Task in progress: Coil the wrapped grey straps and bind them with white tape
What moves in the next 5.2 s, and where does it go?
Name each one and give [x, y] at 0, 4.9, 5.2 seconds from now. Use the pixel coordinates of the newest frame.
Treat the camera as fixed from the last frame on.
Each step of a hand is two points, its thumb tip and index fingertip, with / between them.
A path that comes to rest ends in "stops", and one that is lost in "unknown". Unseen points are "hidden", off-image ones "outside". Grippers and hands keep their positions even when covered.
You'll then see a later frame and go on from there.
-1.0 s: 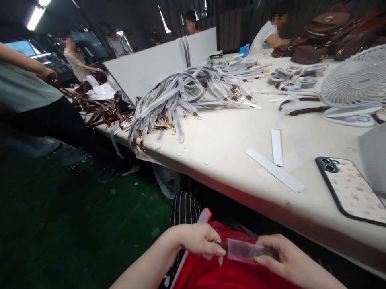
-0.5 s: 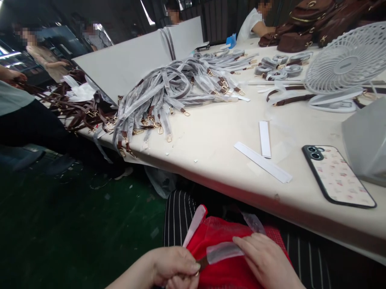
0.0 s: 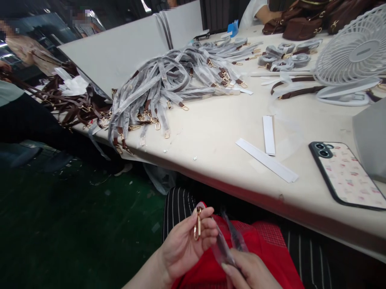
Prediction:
grey wrapped strap with gold clasps: [221, 247] [206, 221] [211, 239]
left hand: [200, 215]/[212, 215] [198, 227]/[204, 255] [204, 232]/[208, 270]
right hand: [220, 267]/[227, 284] [223, 212]/[218, 193] [219, 235]/[203, 220]

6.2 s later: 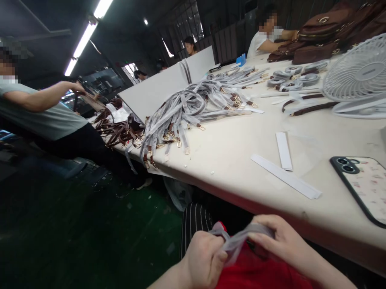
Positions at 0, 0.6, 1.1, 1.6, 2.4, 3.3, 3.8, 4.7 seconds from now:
grey wrapped strap with gold clasps: [236, 239] [211, 235] [180, 198] [215, 226] [211, 238] [232, 265] [226, 241] [229, 250]
left hand: [228, 251]/[229, 265] [195, 212]/[210, 257] [158, 189]/[175, 191] [222, 245]/[215, 221] [200, 211]/[210, 248] [244, 284]/[237, 229] [226, 224]/[224, 219] [230, 223]/[229, 233]
right hand: [249, 237]/[249, 243] [229, 248]/[231, 258] unknown

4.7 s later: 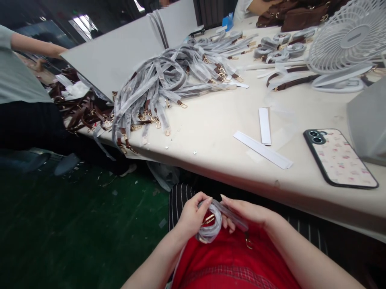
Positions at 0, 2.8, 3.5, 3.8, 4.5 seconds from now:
grey wrapped strap with gold clasps: [210, 221] [223, 246] [226, 246] [226, 248] [221, 258]
white paper strip: [263, 150] [255, 151] [244, 239] [232, 248] hidden
left hand: [212, 198]/[211, 206] [224, 222]/[229, 224] [227, 220]/[234, 223] [228, 221]/[234, 223] [227, 224]/[235, 228]
right hand: [221, 193]/[227, 226] [286, 175]/[275, 162] [256, 244]/[259, 251] [250, 261]/[251, 273] [234, 241]/[227, 241]

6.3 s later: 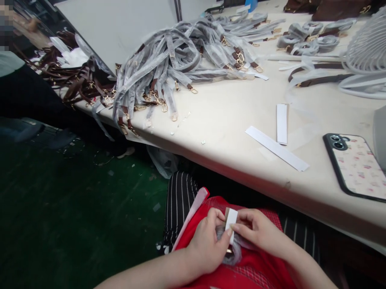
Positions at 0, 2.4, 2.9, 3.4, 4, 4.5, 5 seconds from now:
grey wrapped strap with gold clasps: [230, 247] hidden [238, 200] [230, 201] [230, 207] [227, 216] [237, 234]
white paper strip: [231, 223] hidden [235, 208] [234, 208] [230, 206] [222, 204] [234, 221]
piece of clear tape: hidden hidden outside [246, 216] [234, 211] [235, 221] hidden
right hand: [231, 228]/[232, 234] outside outside [250, 216]/[248, 228] [234, 212]/[237, 226] [239, 223]/[238, 224] [246, 234]/[230, 208]

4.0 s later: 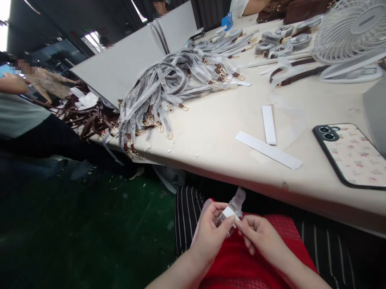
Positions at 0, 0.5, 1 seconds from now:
grey wrapped strap with gold clasps: [230, 217] [227, 227] [241, 245]
white paper strip: [230, 215] [221, 215] [237, 231]
piece of clear tape: [236, 221] [238, 232] hidden
left hand: [236, 217]/[229, 209] [234, 222]/[224, 213] [237, 241]/[239, 227]
right hand: [234, 222]/[242, 236] [241, 233]/[242, 234] [250, 245]/[231, 218]

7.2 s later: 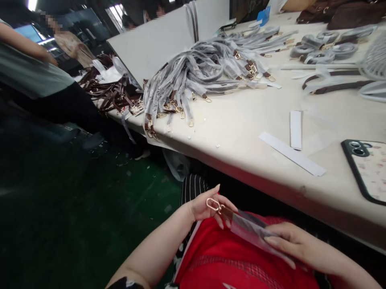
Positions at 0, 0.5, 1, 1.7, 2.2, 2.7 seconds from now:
grey wrapped strap with gold clasps: [249, 228] [256, 227] [239, 206] [254, 203] [222, 191] [242, 199]
left hand: [218, 184]/[235, 212] [228, 216]/[216, 230] [226, 173]/[234, 174] [245, 213]/[240, 224] [211, 174]/[224, 186] [231, 208]/[229, 217]
right hand: [266, 240]/[277, 259] [276, 241]/[265, 224] [239, 222]/[243, 235] [263, 194]/[264, 207] [214, 224]/[212, 231] [247, 192]/[250, 203]

